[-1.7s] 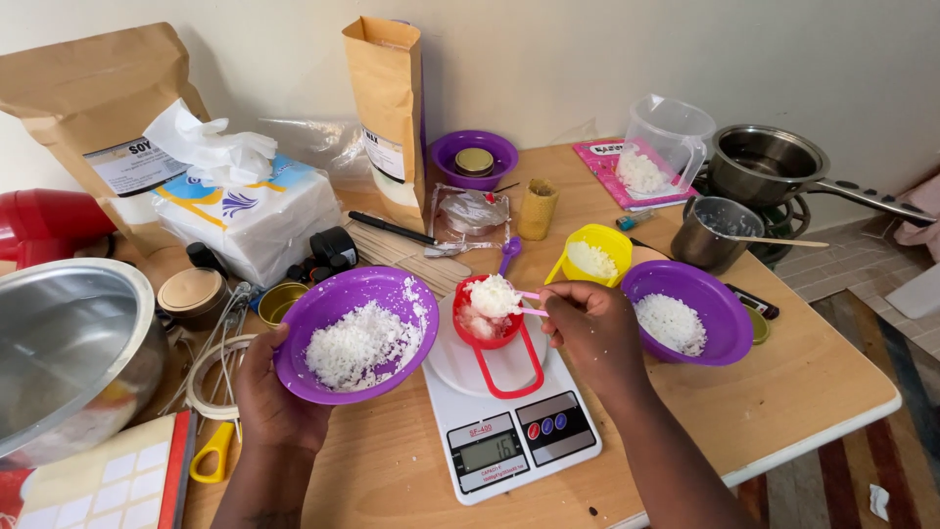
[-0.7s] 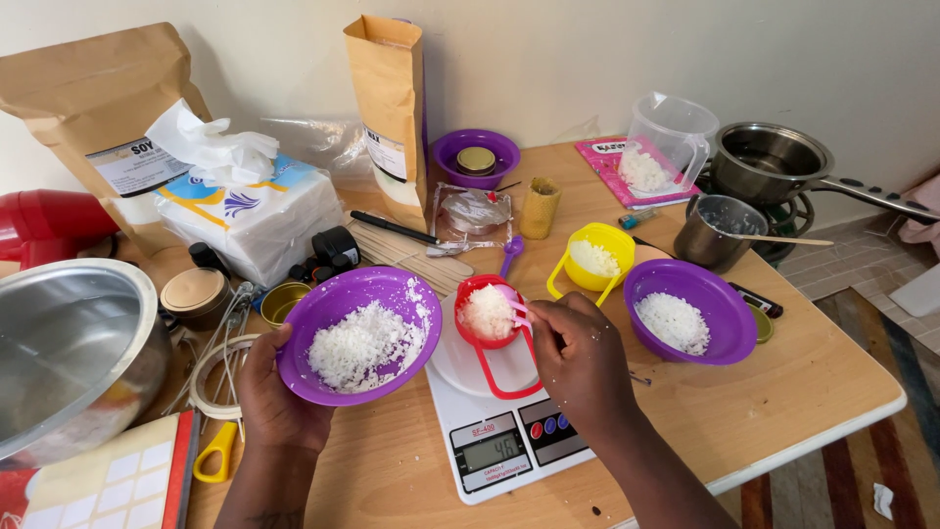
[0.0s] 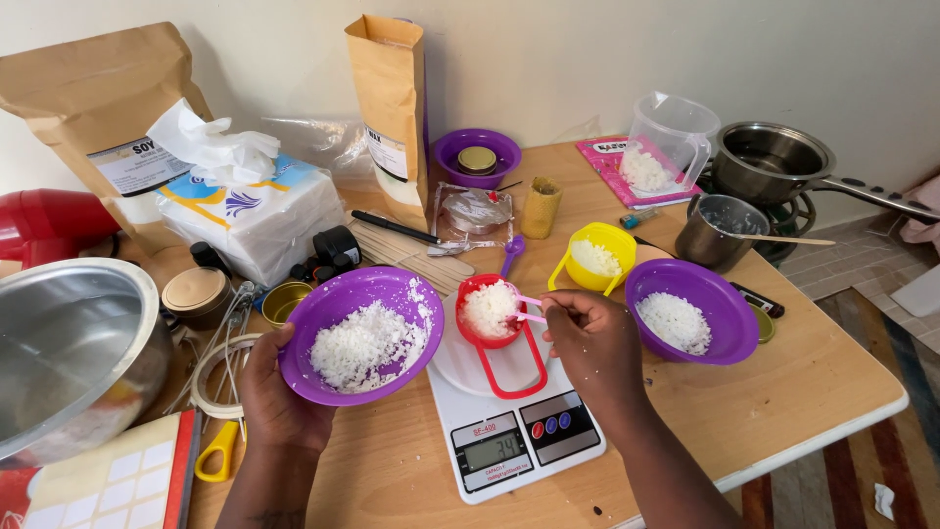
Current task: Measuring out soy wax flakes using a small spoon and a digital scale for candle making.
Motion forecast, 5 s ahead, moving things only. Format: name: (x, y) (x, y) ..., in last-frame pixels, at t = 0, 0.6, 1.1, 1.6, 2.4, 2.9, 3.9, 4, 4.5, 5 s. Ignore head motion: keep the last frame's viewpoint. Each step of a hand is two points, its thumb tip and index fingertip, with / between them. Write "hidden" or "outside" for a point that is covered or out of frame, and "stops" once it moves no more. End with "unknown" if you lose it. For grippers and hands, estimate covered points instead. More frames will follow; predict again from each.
small pink measuring spoon: (511, 304) (514, 282) (419, 328) (423, 324) (509, 288) (503, 291) (511, 282) (510, 282) (503, 283) (498, 287)
right hand: (548, 304)/(535, 301) (560, 284)/(549, 282) (461, 330)/(448, 318) (465, 325)/(454, 313) (554, 290)/(547, 278) (542, 305)/(532, 289) (549, 296)/(542, 280) (550, 297)/(541, 279) (543, 301)/(534, 284) (539, 304)/(533, 288)

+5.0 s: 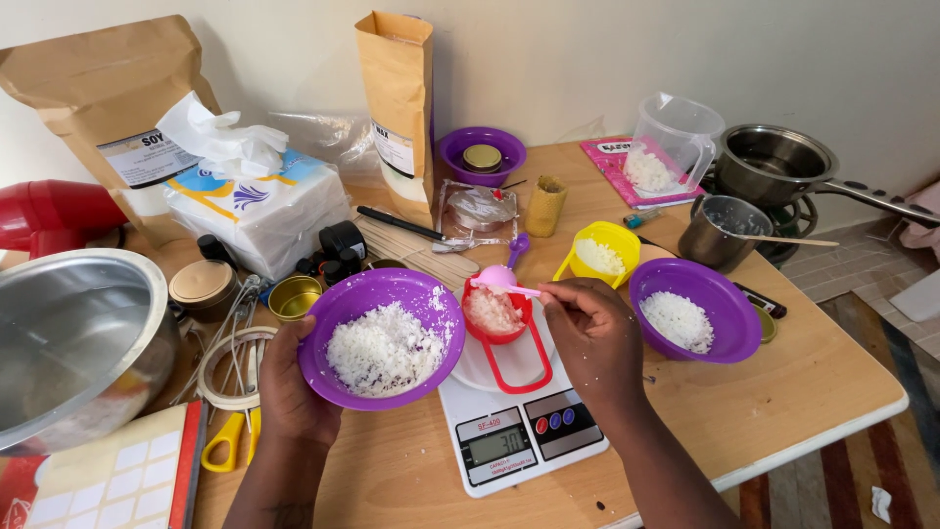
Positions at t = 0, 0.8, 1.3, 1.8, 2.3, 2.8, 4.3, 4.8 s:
left hand: (311, 322)/(321, 318) (313, 322)/(324, 322) (312, 323)/(325, 319) (311, 322)/(321, 319) (312, 322)/(321, 321) (311, 324)/(326, 319) (298, 326)/(305, 330) (301, 326)/(308, 331)

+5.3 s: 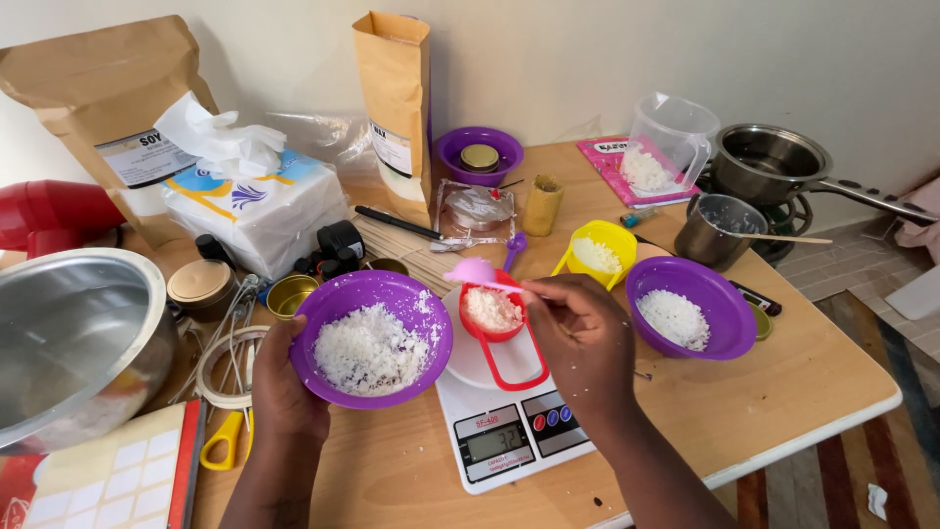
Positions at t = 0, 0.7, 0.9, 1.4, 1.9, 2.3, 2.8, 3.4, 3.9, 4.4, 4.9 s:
small pink measuring spoon: (483, 276) (381, 369) (390, 354) (432, 316) (515, 277) (517, 282) (516, 282) (519, 282) (523, 282) (518, 276) (515, 277)
right hand: (525, 297)/(523, 284) (401, 370)/(394, 373) (427, 345)/(420, 341) (480, 313)/(469, 311) (558, 284)/(554, 273) (547, 294)/(545, 276) (550, 293)/(548, 274) (554, 293)/(552, 275) (560, 292)/(558, 274) (553, 294)/(554, 273) (545, 298)/(546, 278)

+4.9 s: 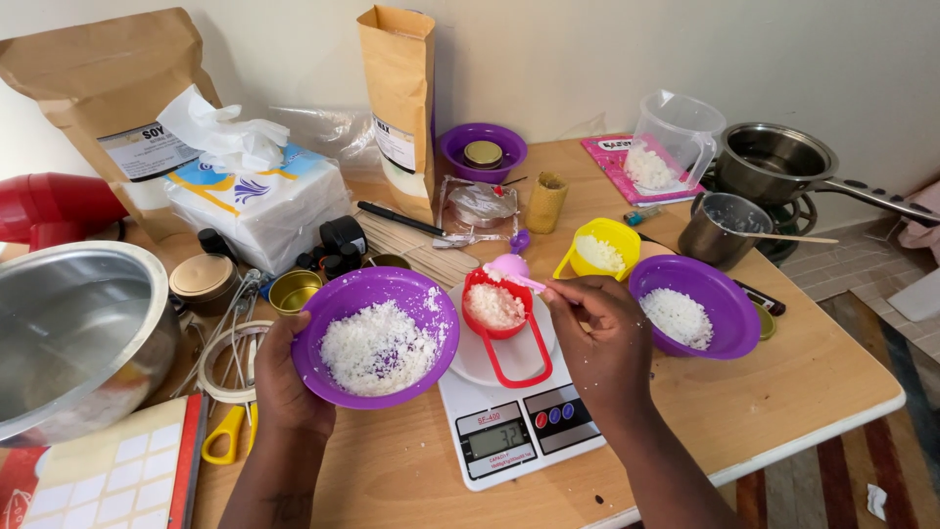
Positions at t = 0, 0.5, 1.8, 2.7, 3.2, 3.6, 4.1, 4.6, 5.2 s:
right hand: (549, 295)/(550, 275) (553, 293)/(553, 273) (546, 305)/(541, 295) (549, 303)/(545, 291) (549, 305)/(548, 292) (557, 302)/(556, 288) (550, 301)/(551, 289) (552, 304)/(550, 293) (554, 307)/(554, 296)

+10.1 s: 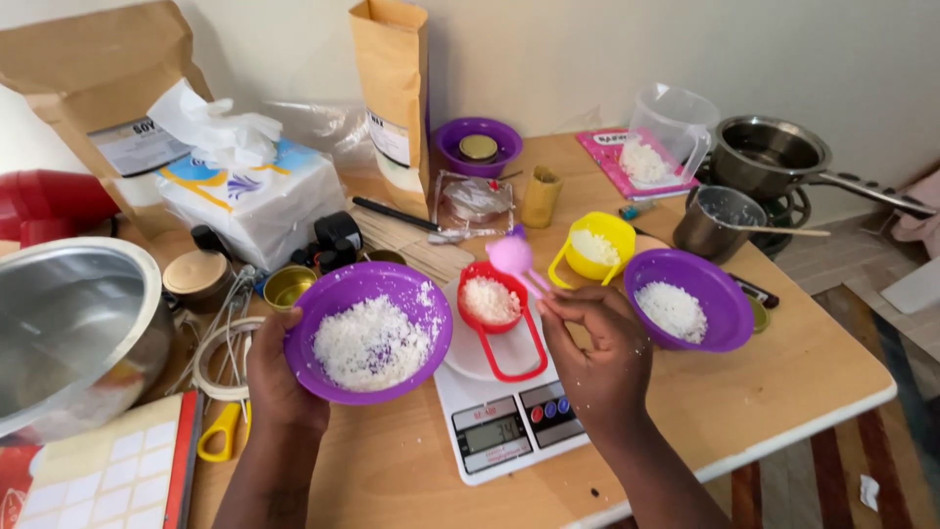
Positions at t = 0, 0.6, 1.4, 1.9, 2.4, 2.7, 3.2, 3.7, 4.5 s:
small pink measuring spoon: (519, 263) (424, 311) (385, 365) (422, 328) (511, 274) (517, 275) (515, 272) (510, 267) (506, 278)
right hand: (542, 304)/(547, 299) (474, 326)/(469, 314) (423, 373)/(413, 359) (483, 331)/(471, 317) (560, 289)/(560, 270) (559, 292)/(558, 273) (552, 300)/(545, 284) (547, 302)/(540, 288) (547, 311)/(543, 295)

